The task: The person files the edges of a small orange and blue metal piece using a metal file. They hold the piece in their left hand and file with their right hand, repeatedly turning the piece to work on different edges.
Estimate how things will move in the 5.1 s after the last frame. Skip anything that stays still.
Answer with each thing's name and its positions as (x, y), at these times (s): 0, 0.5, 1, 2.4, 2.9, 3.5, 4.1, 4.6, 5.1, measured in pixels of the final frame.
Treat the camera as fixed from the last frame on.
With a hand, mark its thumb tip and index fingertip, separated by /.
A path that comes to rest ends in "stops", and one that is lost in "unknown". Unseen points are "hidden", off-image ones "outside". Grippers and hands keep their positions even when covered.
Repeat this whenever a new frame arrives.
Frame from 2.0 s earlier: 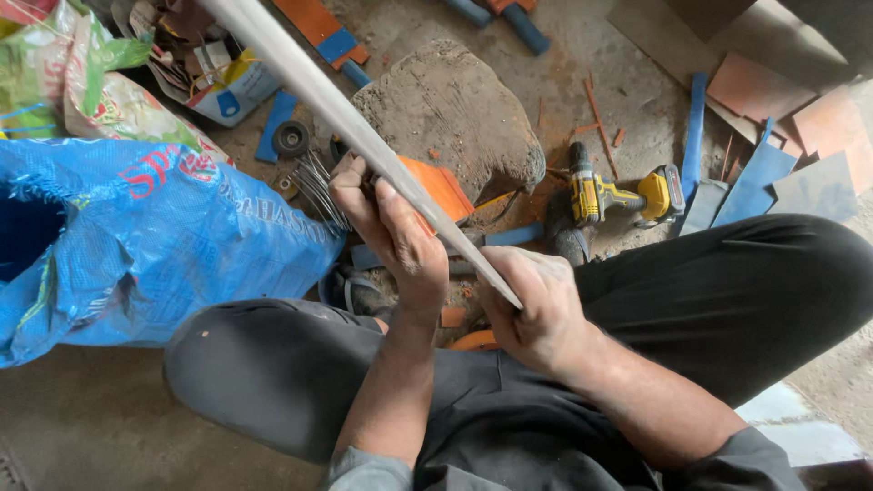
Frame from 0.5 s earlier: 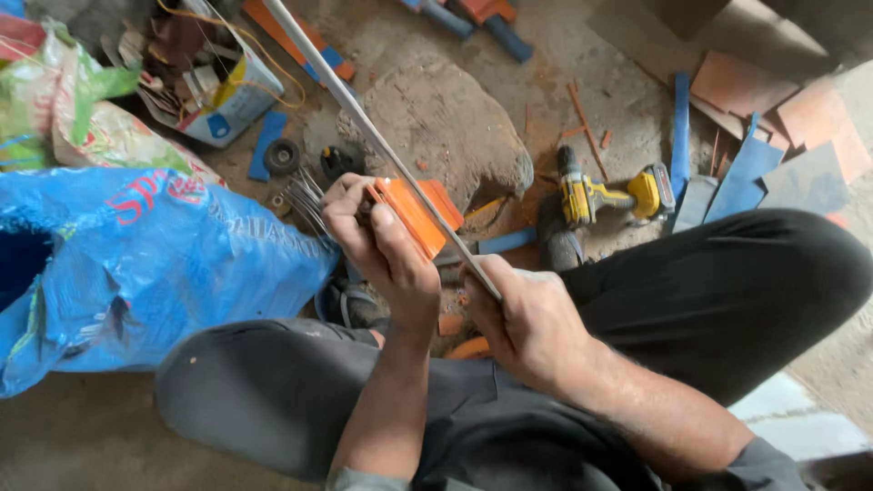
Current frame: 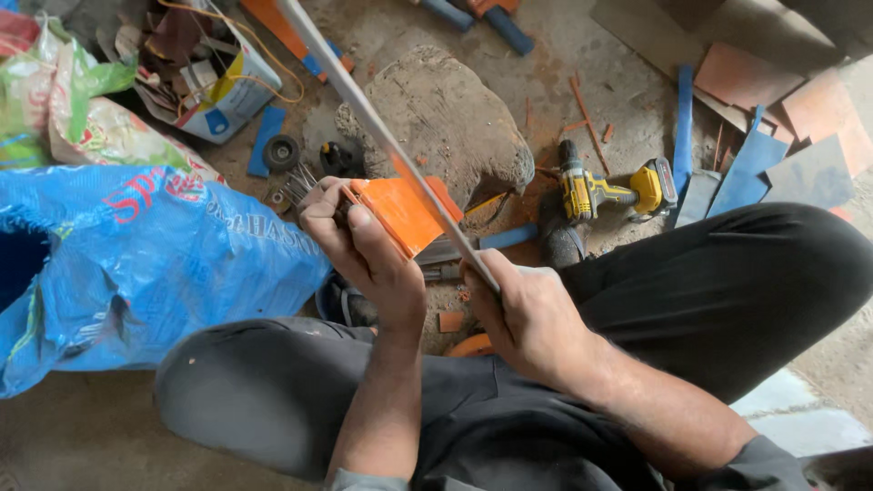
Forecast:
curved knife with wooden handle: (409, 170) (397, 194) (408, 200) (431, 221) (396, 227) (424, 214) (484, 215) (472, 159) (453, 165)
orange riveted sheath: (406, 211) (410, 214) (408, 225) (405, 205) (405, 191) (393, 202) (373, 218) (332, 279) (330, 293)
left hand: (358, 208)/(350, 186) (370, 211)/(363, 191) (350, 211)/(344, 195) (334, 209)/(333, 198) (333, 205)/(335, 203) (325, 214)/(326, 208) (274, 222)/(329, 206) (226, 240)/(266, 268) (213, 258)/(242, 292)
right hand: (474, 288)/(473, 274) (474, 303)/(466, 279) (467, 287)/(472, 273) (472, 271)/(477, 257) (470, 288)/(468, 271) (464, 272)/(472, 263) (483, 222)/(486, 216) (486, 178)/(493, 154) (476, 180)/(459, 185)

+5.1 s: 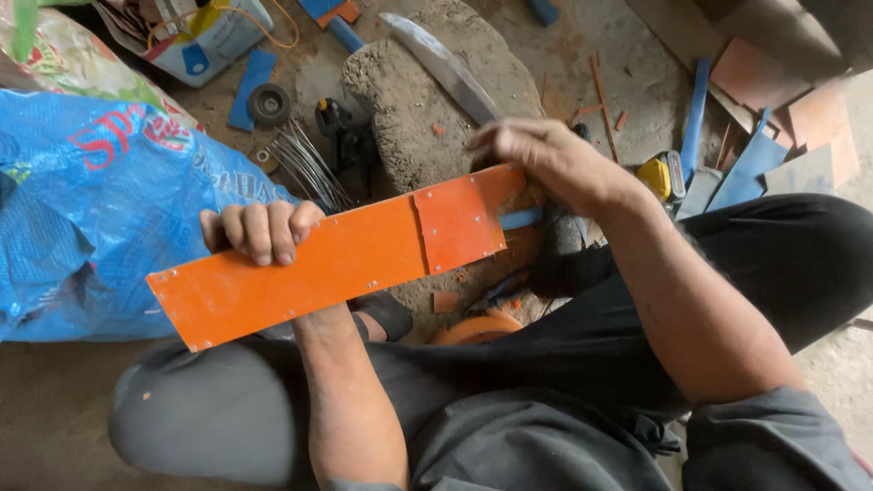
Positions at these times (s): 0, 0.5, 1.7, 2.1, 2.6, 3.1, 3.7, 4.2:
orange riveted sheath: (341, 256) (279, 205) (271, 152) (309, 179) (342, 181) (339, 184) (322, 180) (335, 173)
machete with blue handle: (516, 220) hidden (474, 238) (615, 262) (641, 326) (619, 319) (618, 295) (529, 295)
left hand: (205, 209)/(240, 251) (226, 251)/(264, 161) (265, 173)/(296, 133) (276, 179)/(313, 149) (291, 174)/(336, 146) (290, 179)/(338, 148) (285, 186)/(325, 145) (305, 175)/(344, 143)
right hand: (508, 142)/(483, 146) (463, 199)/(450, 201) (510, 245)/(513, 227) (772, 346)/(767, 298) (790, 415)/(782, 370) (754, 406)/(761, 371) (746, 410)/(756, 370) (583, 372)/(595, 330)

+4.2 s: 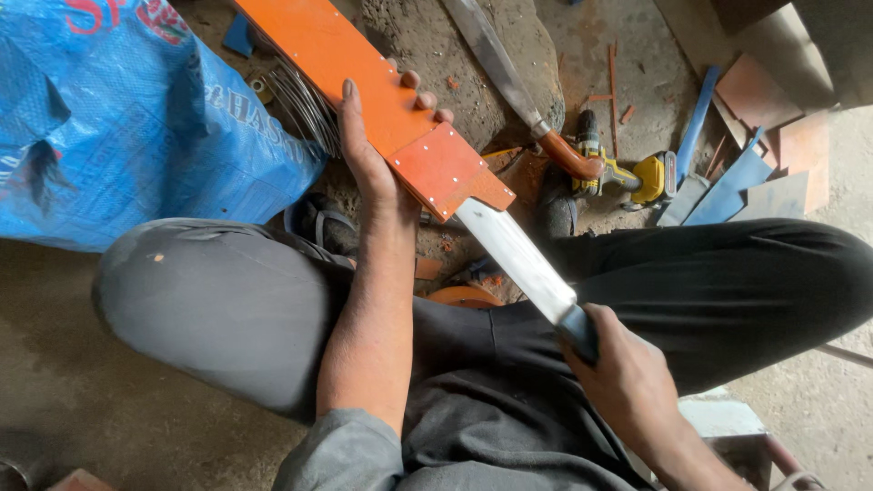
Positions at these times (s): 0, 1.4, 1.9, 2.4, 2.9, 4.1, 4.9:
orange riveted sheath: (371, 95) (406, 87) (402, 90) (437, 47) outside outside outside
machete with blue handle: (525, 269) (494, 230) (497, 232) (535, 211) outside outside outside
orange and black sheath with blue band: outside outside outside outside outside outside (324, 61)
machete with blue handle: outside outside outside outside hidden (565, 24) (461, 223)
left hand: (343, 87)/(387, 69) (307, 26)/(386, 15) (318, 63)/(388, 25) (357, 57)/(378, 41) (436, 101)/(392, 75) (425, 229)/(382, 198) outside
right hand: (564, 349)/(583, 311) (519, 307)/(531, 256) (500, 260)/(516, 232) (524, 254)/(529, 222) (573, 38)/(591, 17) (548, 57)/(563, 59) (459, 249)/(480, 221)

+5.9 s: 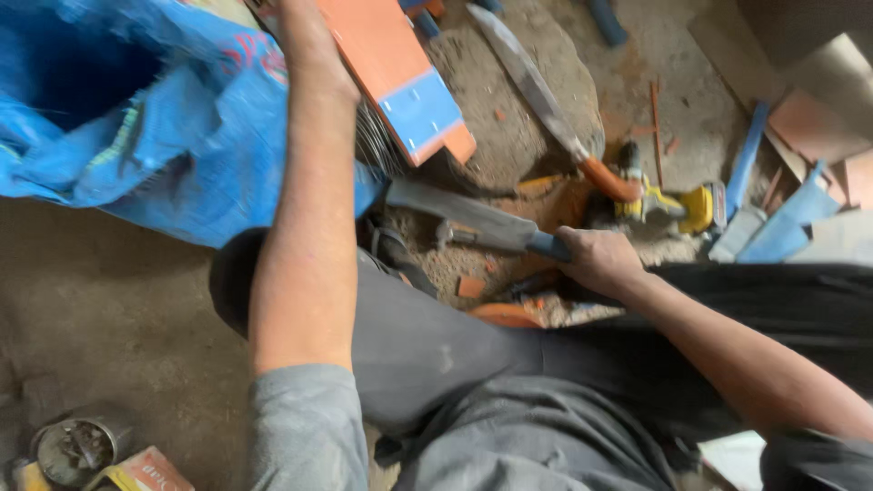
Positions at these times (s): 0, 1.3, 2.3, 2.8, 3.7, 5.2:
curved knife with wooden handle: (552, 116) (552, 116) (546, 125) (581, 88) (459, 108) (459, 95)
orange and black sheath with blue band: (396, 75) (420, 47) (452, 8) (506, 11) (548, 35) (561, 20)
machete with blue handle: (484, 222) (492, 194) stops
left hand: outside outside (355, 9)/outside (468, 97)/outside (481, 152)/(452, 48) (487, 142)/(453, 44)
right hand: (565, 269)/(565, 250) (509, 210)/(504, 161) (549, 178)/(569, 154) (565, 156)/(551, 160) (506, 218)/(510, 188) (507, 215)/(516, 190)

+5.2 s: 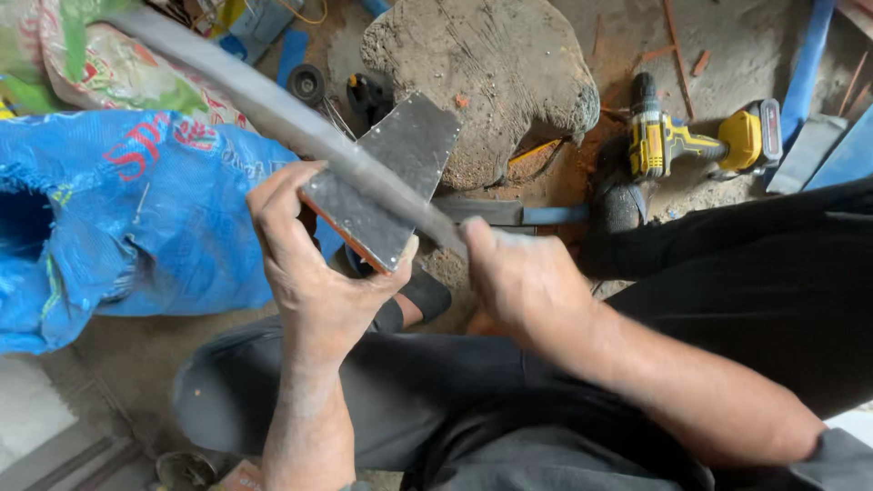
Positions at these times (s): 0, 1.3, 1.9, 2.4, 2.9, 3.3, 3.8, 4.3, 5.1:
curved knife with wooden handle: (375, 181) (400, 181) (389, 201) (409, 174) (417, 164) (422, 189) (440, 157) (426, 157) (440, 163)
orange and black sheath with blue band: (386, 177) (372, 203) (351, 198) (352, 200) (342, 190) (338, 209) (342, 194) (327, 178) (329, 196)
left hand: (412, 242)/(312, 186) (401, 240)/(303, 190) (375, 221)/(275, 184) (381, 235)/(280, 196) (366, 228)/(271, 192) (360, 235)/(262, 198) (368, 241)/(268, 206) (349, 224)/(257, 191) (350, 243)/(252, 200)
right hand: (476, 283)/(478, 256) (474, 275)/(475, 244) (479, 259)/(479, 245) (469, 254)/(473, 240) (481, 247)/(485, 234) (481, 241)/(485, 232) (481, 227)/(483, 218) (491, 228)/(491, 215) (496, 217)/(498, 210)

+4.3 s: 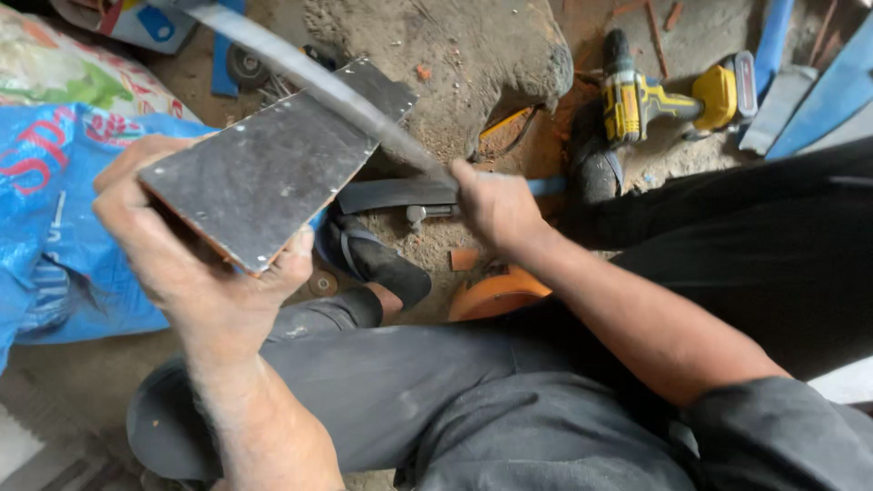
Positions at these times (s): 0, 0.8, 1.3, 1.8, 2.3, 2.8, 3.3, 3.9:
curved knife with wooden handle: (389, 134) (405, 140) (416, 133) (444, 150) (430, 139) (466, 142) (472, 145) (465, 149)
orange and black sheath with blue band: (273, 166) (277, 188) (289, 189) (250, 173) (228, 142) (271, 145) (286, 214) (292, 215)
left hand: (305, 218)/(187, 188) (308, 240)/(181, 199) (318, 236)/(191, 198) (249, 248)/(88, 166) (158, 197)/(26, 153) (133, 198)/(88, 157) (80, 208)/(153, 191) (99, 203)/(162, 192)
right hand: (464, 207)/(463, 193) (468, 194)/(470, 186) (467, 193)/(465, 183) (475, 198)/(473, 195) (473, 188)/(478, 184) stops

